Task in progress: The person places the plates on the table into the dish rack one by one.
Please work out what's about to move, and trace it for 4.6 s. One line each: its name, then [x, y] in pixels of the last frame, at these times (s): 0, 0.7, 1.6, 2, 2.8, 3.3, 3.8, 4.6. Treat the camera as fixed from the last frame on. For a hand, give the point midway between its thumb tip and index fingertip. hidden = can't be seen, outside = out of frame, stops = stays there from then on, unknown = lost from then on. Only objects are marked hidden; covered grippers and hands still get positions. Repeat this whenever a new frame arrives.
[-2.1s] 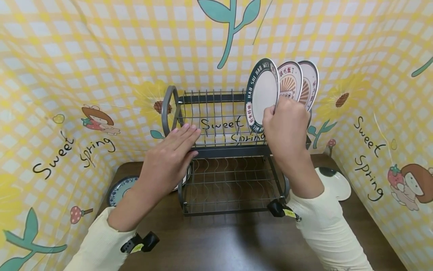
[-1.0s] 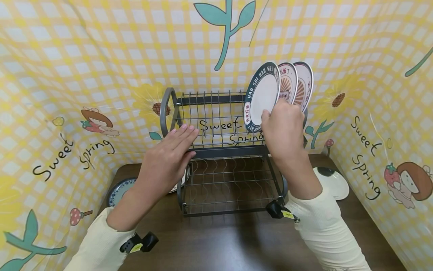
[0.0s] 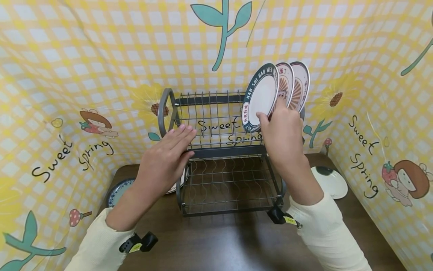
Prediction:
white plate with orange sunburst: [179, 181] [179, 181] [179, 181] [179, 181] [169, 173] [169, 173] [169, 174] [154, 175]
left hand: [189, 142] [188, 142] [139, 157] [146, 191] [148, 189] [152, 186] [150, 189] [133, 192]
right hand: [258, 109] [291, 133] [286, 141] stops

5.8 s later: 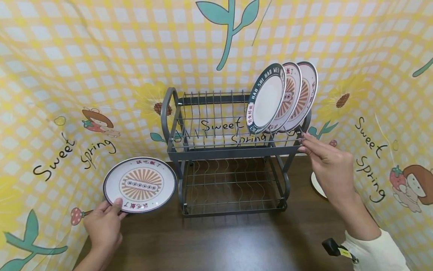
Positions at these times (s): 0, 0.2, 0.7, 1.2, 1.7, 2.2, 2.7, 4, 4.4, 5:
white plate with orange sunburst: [140, 184] [148, 188] [181, 200] [214, 202] [231, 199] [235, 200] [239, 200] [293, 142] [285, 120] [274, 88]
left hand: [113, 194] [120, 195] [149, 199] [181, 197] [199, 195] [202, 194] [205, 195] [201, 144] stops
right hand: [292, 143] [292, 143] [292, 143] [291, 144] [296, 150] [258, 199] [261, 198] [320, 170] unknown

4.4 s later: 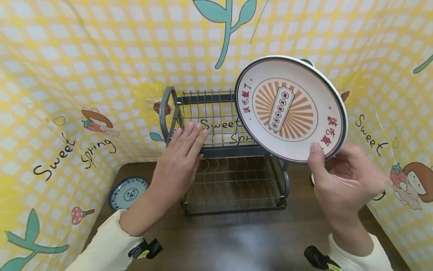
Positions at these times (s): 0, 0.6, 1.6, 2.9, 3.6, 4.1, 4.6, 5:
white plate with orange sunburst: [283, 118] [271, 86] [251, 84] [247, 95] [251, 96] stops

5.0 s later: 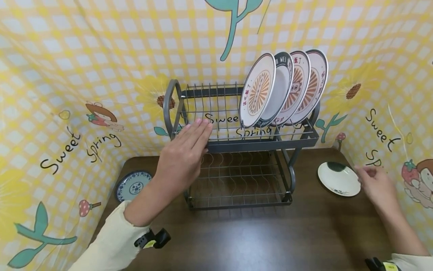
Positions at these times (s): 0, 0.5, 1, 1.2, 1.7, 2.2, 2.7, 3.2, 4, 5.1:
cream plate with dark green patch: [339, 178] [340, 179] [340, 179] [340, 179] [341, 182] [343, 182] [343, 177] [334, 179] [312, 182] [269, 159]
right hand: [347, 168] [343, 191] [345, 190] [343, 191] [347, 193] [350, 191] [347, 186] [339, 184] [321, 183] [289, 168]

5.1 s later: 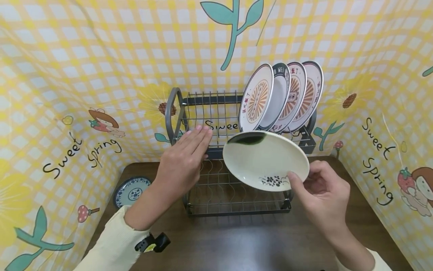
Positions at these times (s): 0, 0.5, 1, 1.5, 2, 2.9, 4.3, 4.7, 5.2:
cream plate with dark green patch: [266, 161] [265, 125] [252, 100] [246, 83] [233, 94] [234, 103] [240, 106] stops
right hand: [287, 174] [284, 145] [269, 122] [252, 102] [234, 98] [235, 100] [249, 106] [302, 122] [299, 142]

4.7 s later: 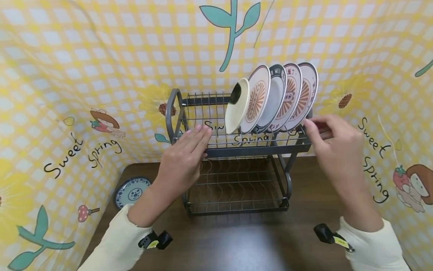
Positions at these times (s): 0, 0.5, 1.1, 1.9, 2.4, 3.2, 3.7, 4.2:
left hand: [202, 140] [202, 139] [196, 143] [114, 188] unknown
right hand: [297, 121] [295, 141] [292, 143] stops

